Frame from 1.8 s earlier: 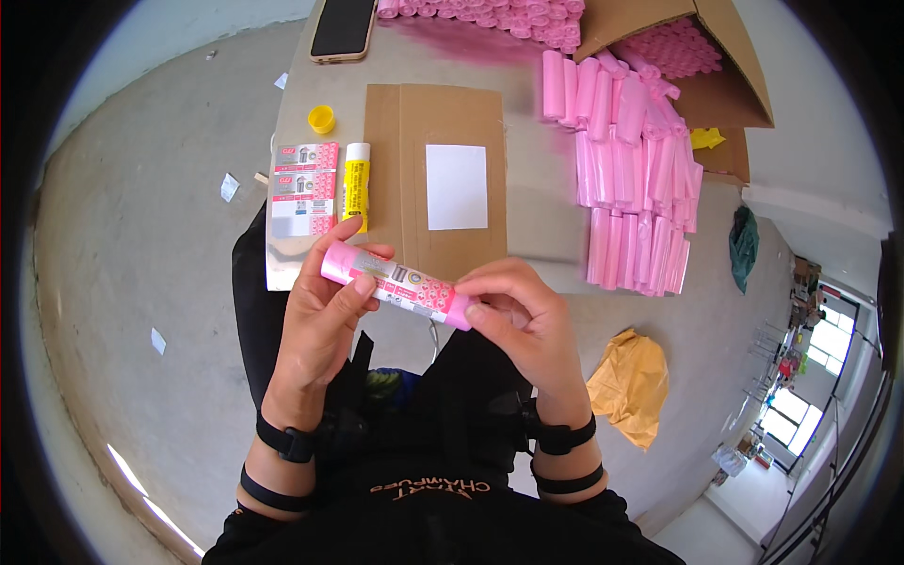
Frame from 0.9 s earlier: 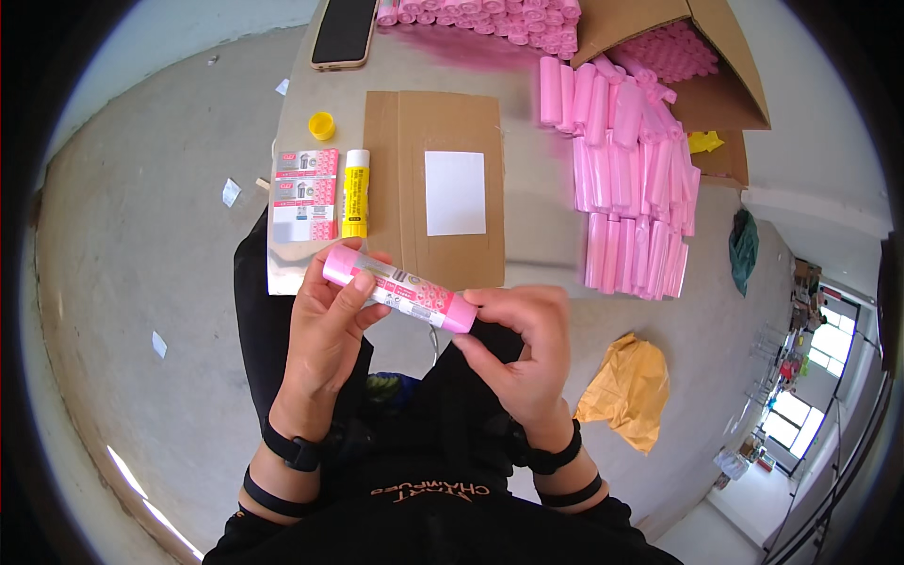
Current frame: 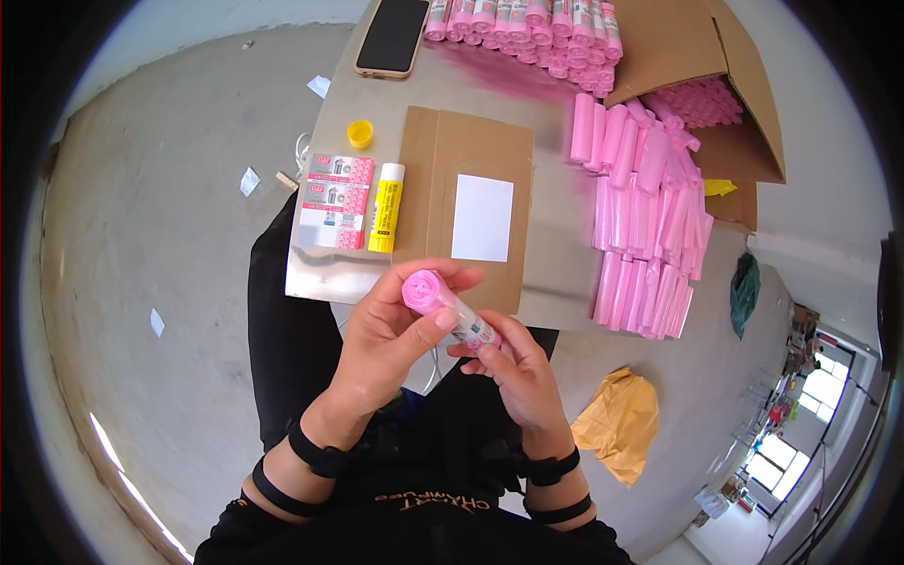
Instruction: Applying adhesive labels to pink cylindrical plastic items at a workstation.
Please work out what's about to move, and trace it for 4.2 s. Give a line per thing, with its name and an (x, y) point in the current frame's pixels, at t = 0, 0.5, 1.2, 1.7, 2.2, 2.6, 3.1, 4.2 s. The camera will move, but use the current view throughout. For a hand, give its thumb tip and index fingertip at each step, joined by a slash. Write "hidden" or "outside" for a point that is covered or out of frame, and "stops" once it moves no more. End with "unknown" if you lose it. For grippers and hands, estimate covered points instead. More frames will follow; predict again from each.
pink bag roll with printed label: (452, 312) (443, 312) (486, 265) (610, 15) (605, 20) (605, 20) (605, 20) hidden
pink plastic bag roll: hidden hidden hidden hidden hidden (678, 158) (700, 216) (462, 335)
left hand: (450, 311)/(452, 263) (426, 289)/(460, 283) (420, 321)/(425, 291) (388, 303)/(398, 287) (400, 312)/(406, 297) (424, 333)/(424, 307) (493, 345)/(496, 314) (463, 357)/(473, 324)
right hand: (484, 346)/(473, 312) (482, 350)/(454, 332) (521, 261)/(514, 247) (615, 29)/(620, 35) (608, 66)/(621, 71) (684, 171)/(697, 176) (717, 257)/(702, 238) (504, 349)/(506, 321)

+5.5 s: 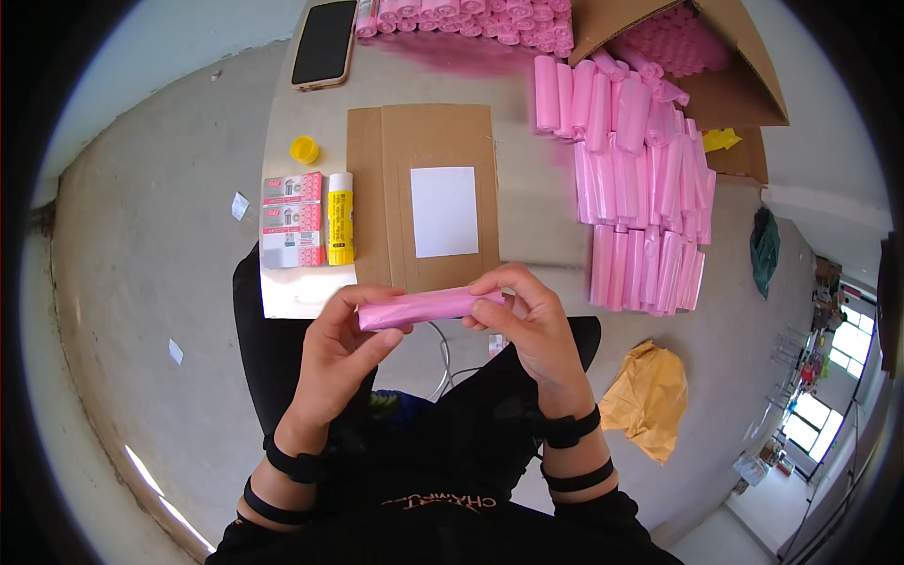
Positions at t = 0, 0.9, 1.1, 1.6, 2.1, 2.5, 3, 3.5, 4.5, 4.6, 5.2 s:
pink plastic bag roll: (431, 307) (448, 230) (446, 229) (448, 224) (448, 223) (450, 223) (450, 221) (452, 223) (456, 208) (455, 208) (445, 209)
paper label with white back and printed front: (445, 210) (445, 210) (445, 210) (445, 210) (445, 205) (446, 204) (446, 200) (445, 199) (446, 193) stops
left hand: (385, 316)/(387, 291) (415, 245)/(418, 225) (417, 246)/(423, 224) (413, 262)/(420, 256) (435, 264)/(426, 249) (433, 245)/(436, 237) (435, 231)/(434, 226) (431, 236)/(433, 231) (430, 228)/(444, 199) (432, 227)/(445, 198) (413, 226)/(419, 194)
right hand: (478, 307)/(474, 289) (482, 240)/(469, 214) (476, 242)/(460, 218) (476, 234)/(462, 215) (477, 233)/(462, 214) (477, 234)/(464, 213) (489, 230)/(474, 213) (486, 238)/(475, 216) (474, 210)/(472, 203) (474, 211)/(473, 203) (473, 224)/(468, 203)

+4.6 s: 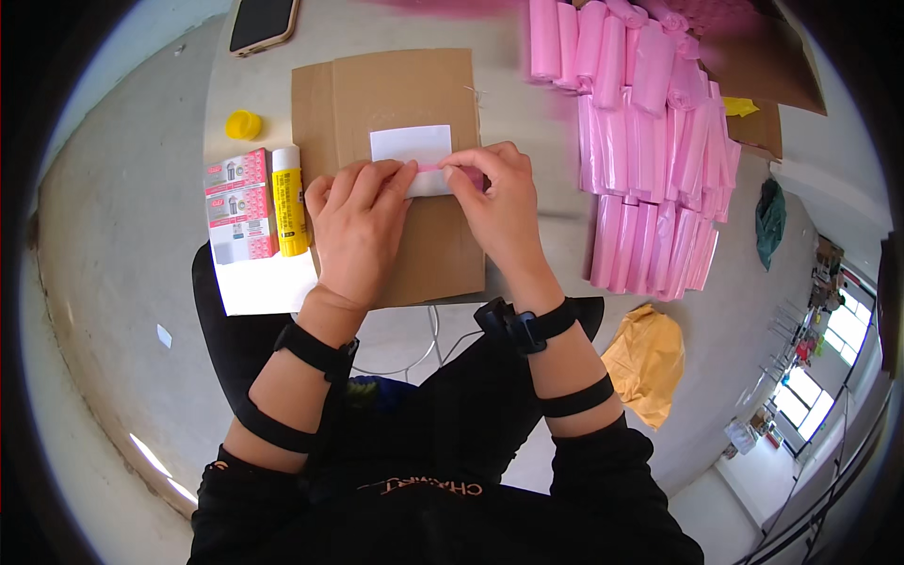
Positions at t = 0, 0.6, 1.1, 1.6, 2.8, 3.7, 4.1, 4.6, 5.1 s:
pink plastic bag roll: (427, 177) (414, 180) (415, 177) (411, 175) (416, 163) (414, 158) stops
left hand: (399, 201)/(413, 167) (376, 202)/(379, 165) (374, 196)/(376, 168) (370, 196)/(367, 167) (366, 171)/(362, 155) (369, 162)/(359, 152) stops
right hand: (451, 178)/(449, 169) (450, 194)/(442, 171) (455, 199)/(449, 169) (454, 192)/(453, 162) (460, 168)/(466, 151) (461, 162)/(465, 148) (461, 157)/(462, 140) (460, 155)/(463, 140) (468, 141)/(464, 138)

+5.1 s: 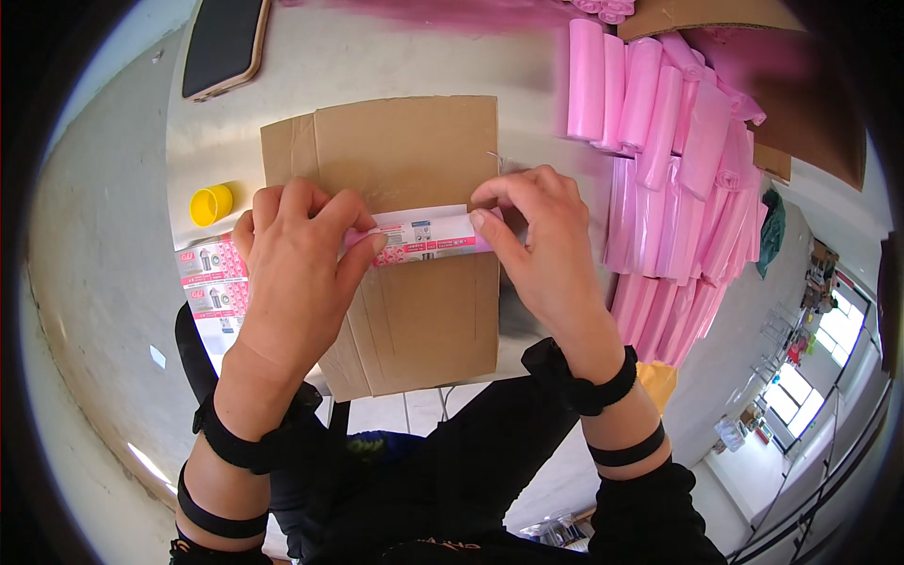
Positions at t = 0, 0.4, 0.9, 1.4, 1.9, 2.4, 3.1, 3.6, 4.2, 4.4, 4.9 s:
pink plastic bag roll: (421, 239) (418, 237) (419, 235) (436, 217) (436, 197) (428, 170) (453, 333) (419, 462) (381, 500) (381, 512) (375, 518)
paper label with white back and printed front: (422, 233) (422, 233) (419, 232) (435, 218) (444, 196) (434, 170) (449, 338) (414, 465) (376, 502) (376, 513) (371, 517)
left hand: (368, 240)/(356, 229) (366, 238)/(354, 228) (365, 237)/(348, 221) (379, 236)/(394, 196) (420, 264)/(438, 178) (422, 214)/(430, 124) (442, 361)/(446, 318) (296, 456)/(421, 442) (372, 540)/(370, 484) (369, 546)/(363, 497) (365, 543)/(347, 511)
right hand: (487, 219)/(483, 215) (481, 236)/(488, 218) (476, 257)/(480, 222) (476, 220)/(481, 202) (482, 179)/(485, 155) (532, 288)/(542, 259) (527, 345)/(497, 306) (459, 450)/(419, 407) (402, 515)/(397, 442) (373, 529)/(410, 454) (406, 524)/(428, 461)

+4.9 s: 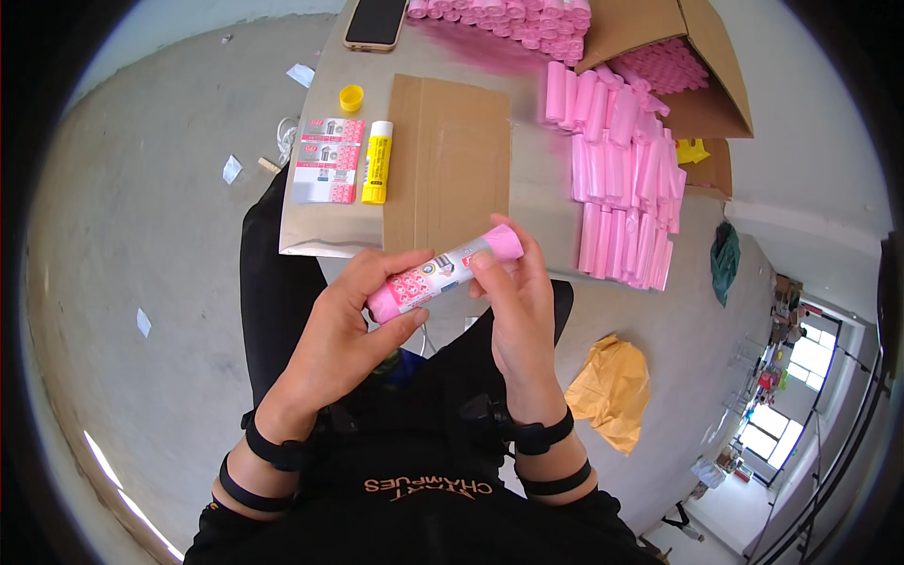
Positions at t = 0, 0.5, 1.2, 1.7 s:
pink plastic bag roll: (445, 273) (440, 268) (408, 260) (418, 262)
paper label with white back and printed front: (441, 274) (436, 268) (409, 260) (415, 250)
left hand: (424, 318)/(424, 260) (417, 300)/(406, 256) (381, 220)/(411, 207) (427, 251)/(450, 260)
right hand: (478, 255)/(491, 219) (478, 256)/(490, 224) (440, 273)/(406, 264) (425, 291)/(406, 273)

